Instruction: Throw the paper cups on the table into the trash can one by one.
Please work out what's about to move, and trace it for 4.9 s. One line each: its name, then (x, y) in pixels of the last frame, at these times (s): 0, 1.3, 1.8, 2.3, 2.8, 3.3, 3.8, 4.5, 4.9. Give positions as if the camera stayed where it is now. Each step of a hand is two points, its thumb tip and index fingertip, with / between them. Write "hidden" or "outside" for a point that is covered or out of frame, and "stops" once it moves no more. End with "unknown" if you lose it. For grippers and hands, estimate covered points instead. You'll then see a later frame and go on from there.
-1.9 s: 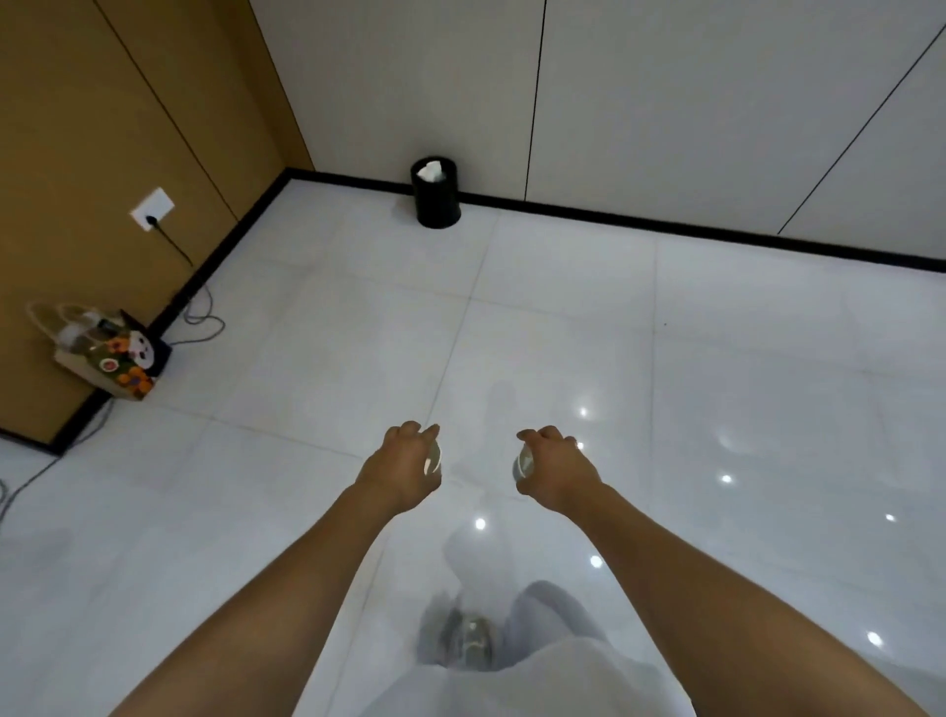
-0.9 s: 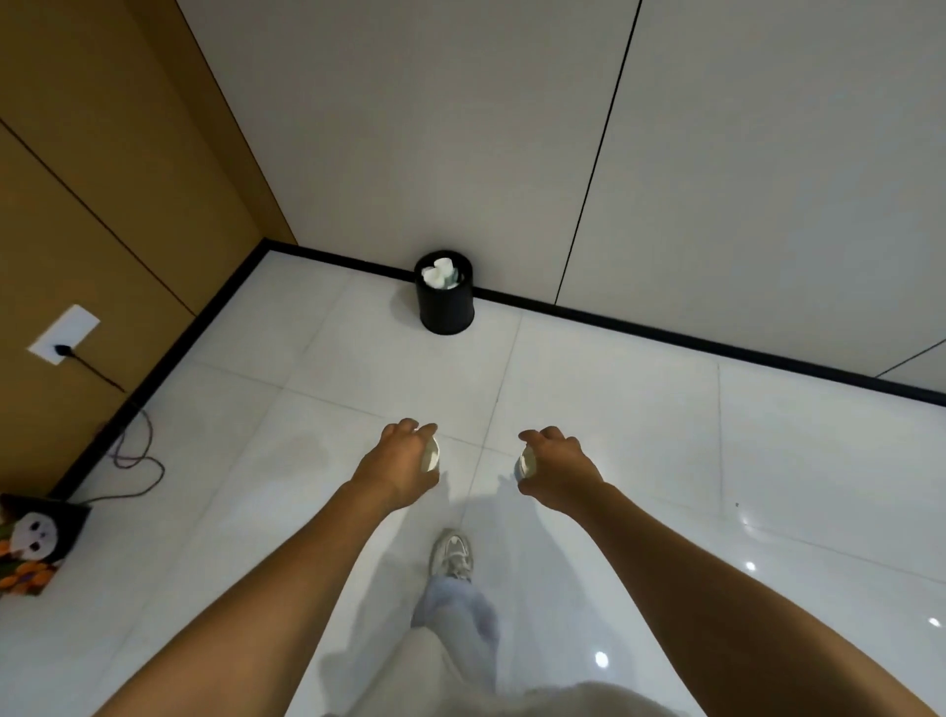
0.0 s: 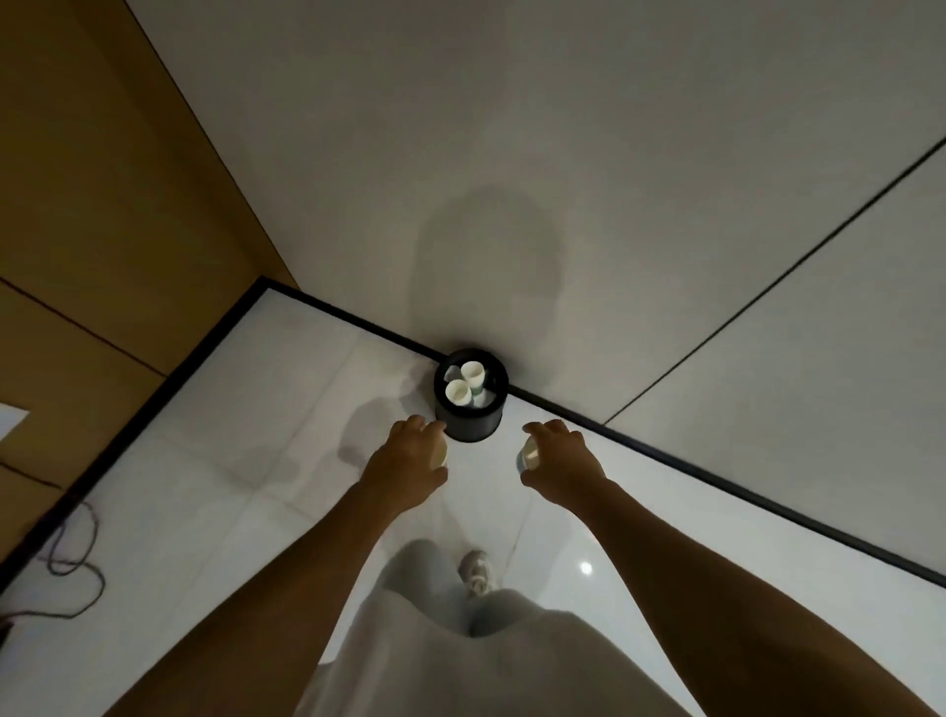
white paper cup: (438, 451) (446, 348) (449, 371) (463, 388) (457, 391) (457, 391) (457, 391) hidden hidden
white paper cup: (529, 455) (491, 315) (470, 355) (475, 381) (474, 371) (474, 371) hidden hidden hidden
left hand: (448, 460)/(442, 414) (456, 344)/(431, 336) (456, 369)/(436, 362) (474, 388)/(457, 380) (466, 385)/(448, 378) (451, 387)/(423, 387) (532, 630)/(503, 655) outside outside
right hand: (524, 476)/(526, 426) (493, 322)/(479, 303) (472, 362)/(460, 347) (476, 388)/(465, 374) (471, 380)/(458, 363) (462, 382)/(431, 371) (516, 579)/(474, 608) outside outside

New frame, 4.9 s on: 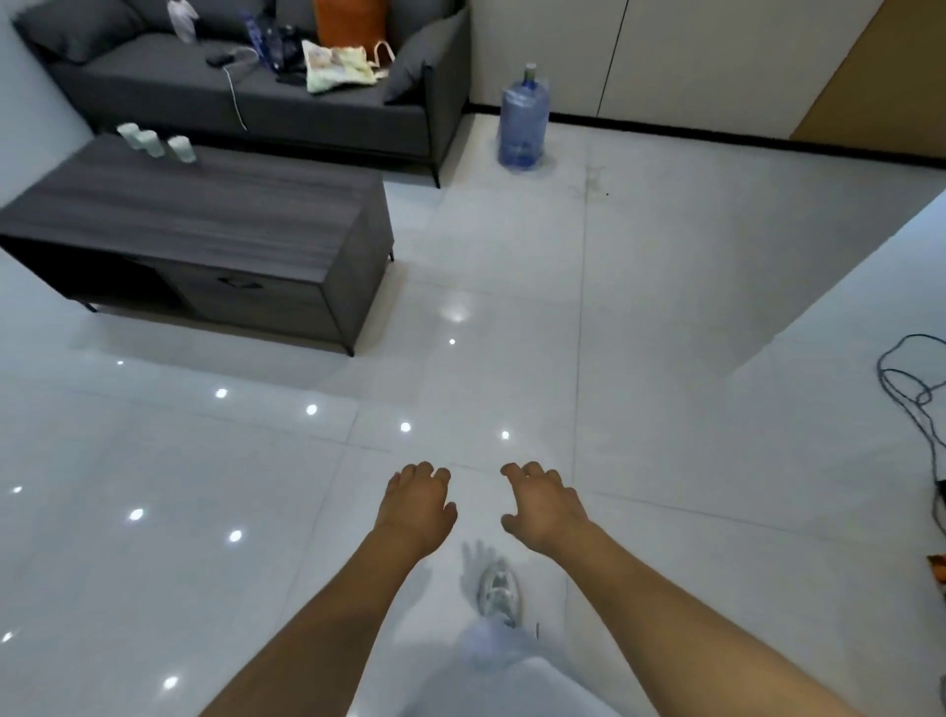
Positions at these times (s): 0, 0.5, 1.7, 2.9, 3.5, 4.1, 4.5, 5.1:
left hand: (453, 495)/(445, 468) (419, 313)/(413, 306) (383, 93)/(377, 95) (309, 32)/(300, 41) (204, 41)/(198, 51) (147, 65)/(142, 78) (157, 100)/(153, 115) (192, 143)/(178, 153)
right hand: (507, 513)/(506, 465) (467, 315)/(463, 292) (416, 87)/(409, 82) (322, 19)/(310, 21) (207, 22)/(190, 26) (131, 50)/(118, 57) (136, 95)/(125, 107) (170, 141)/(158, 151)

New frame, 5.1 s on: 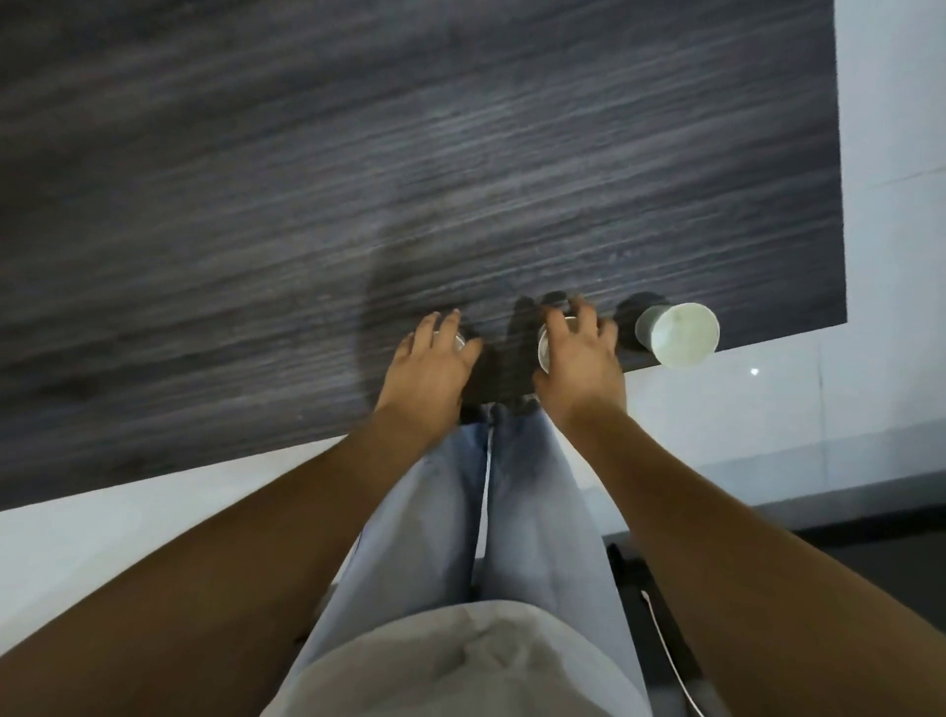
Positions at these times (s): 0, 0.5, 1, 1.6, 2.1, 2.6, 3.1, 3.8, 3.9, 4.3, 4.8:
white paper cup: (455, 347) (397, 455) outside outside outside outside outside outside outside hidden hidden
white paper cup: (551, 346) (502, 407) (143, 694) outside outside outside outside outside outside hidden hidden
left hand: (449, 381)/(477, 327) (406, 489)/(402, 421) outside outside outside outside outside outside outside unknown
right hand: (544, 366)/(551, 312) (508, 444)/(482, 368) outside/(94, 671) outside outside outside outside outside outside unknown

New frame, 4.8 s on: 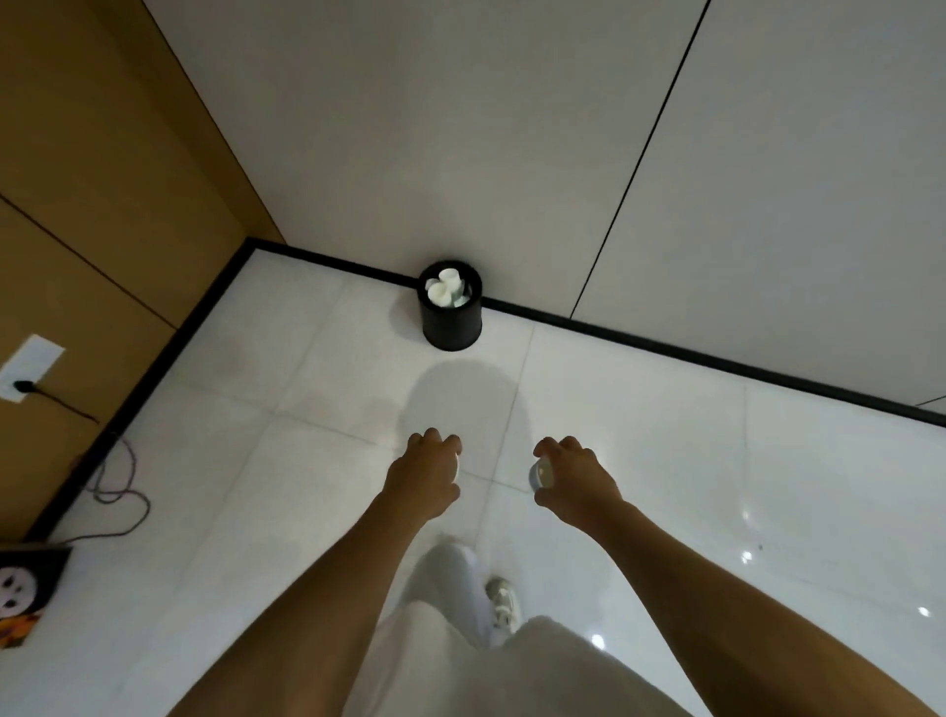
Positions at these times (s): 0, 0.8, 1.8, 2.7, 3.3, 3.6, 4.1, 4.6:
white paper cup: (454, 469) (423, 244) (433, 265) (443, 294) (437, 298) (437, 298) (437, 298) hidden
white paper cup: (541, 475) (484, 225) (451, 246) (449, 288) (448, 280) (448, 280) (448, 280) hidden
left hand: (455, 478)/(457, 445) (429, 243)/(421, 228) (438, 260)/(423, 256) (451, 295)/(437, 287) (425, 265)/(409, 265) (430, 244)/(410, 252) (499, 323)/(480, 345) (668, 571)/(660, 615)
right hand: (541, 492)/(537, 450) (483, 236)/(482, 215) (454, 251)/(443, 240) (454, 293)/(440, 283) (443, 257)/(425, 249) (440, 239)/(412, 240) (484, 304)/(455, 324) (616, 537)/(601, 588)

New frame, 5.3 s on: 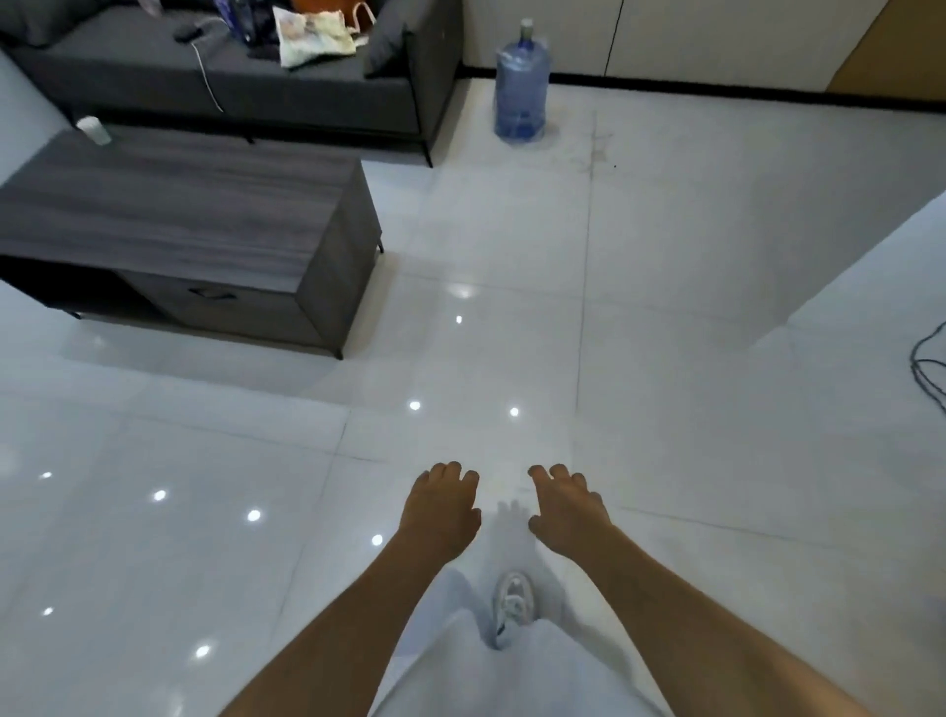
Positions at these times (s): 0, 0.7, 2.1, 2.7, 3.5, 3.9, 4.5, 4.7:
left hand: (477, 500)/(470, 472) (416, 191)/(410, 183) outside outside (49, 10)/(41, 23) (61, 65)/(60, 80) (101, 123)/(100, 137) (92, 111)/(94, 124)
right hand: (539, 512)/(534, 469) (452, 192)/(445, 173) outside outside (59, 7)/(40, 14) (62, 64)/(46, 75) (106, 120)/(91, 134) (91, 110)/(80, 124)

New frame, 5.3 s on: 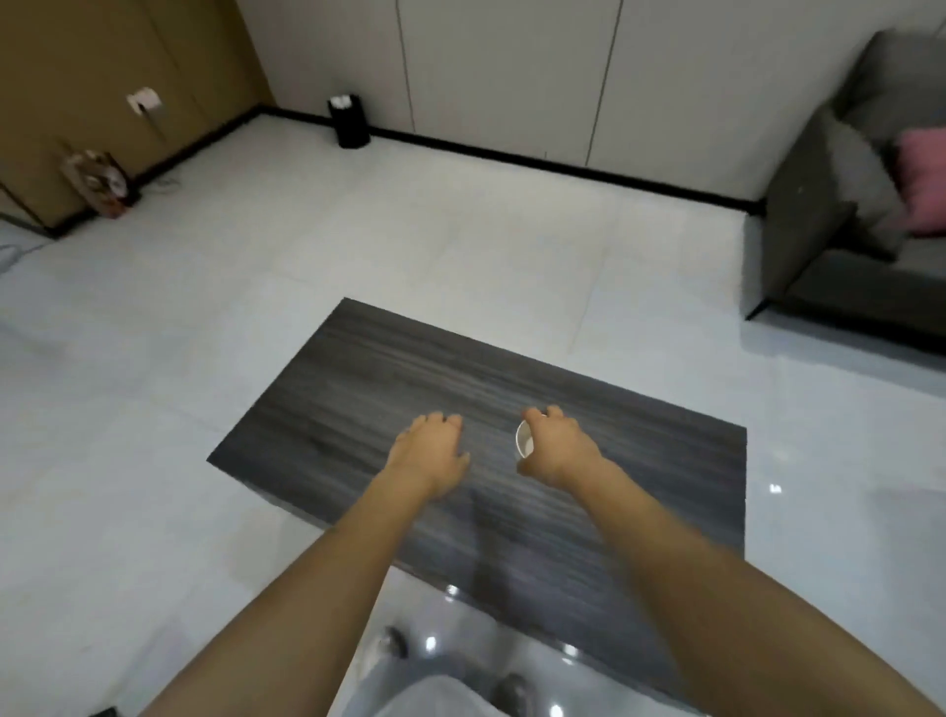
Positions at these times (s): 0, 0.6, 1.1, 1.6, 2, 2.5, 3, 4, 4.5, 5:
white paper cup: (526, 439) (140, 431) (75, 360) (93, 250) (90, 196) (142, 140) (207, 86) (287, 24) (311, 19) (321, 37)
left hand: (470, 448)/(458, 420) (84, 447)/(83, 428) (16, 363)/(21, 349) (40, 241)/(47, 233) (44, 184)/(55, 178) (110, 130)/(117, 126) (181, 77)/(186, 77) (268, 16)/(270, 18) (290, 13)/(291, 15) (299, 29)/(298, 33)
right hand: (519, 462)/(523, 413) (131, 451)/(140, 401) (66, 376)/(77, 342) (83, 259)/(100, 239) (78, 202)/(99, 187) (132, 144)/(150, 134) (199, 88)/(213, 82) (283, 24)/(291, 22) (306, 20)/(313, 19) (317, 36)/(323, 35)

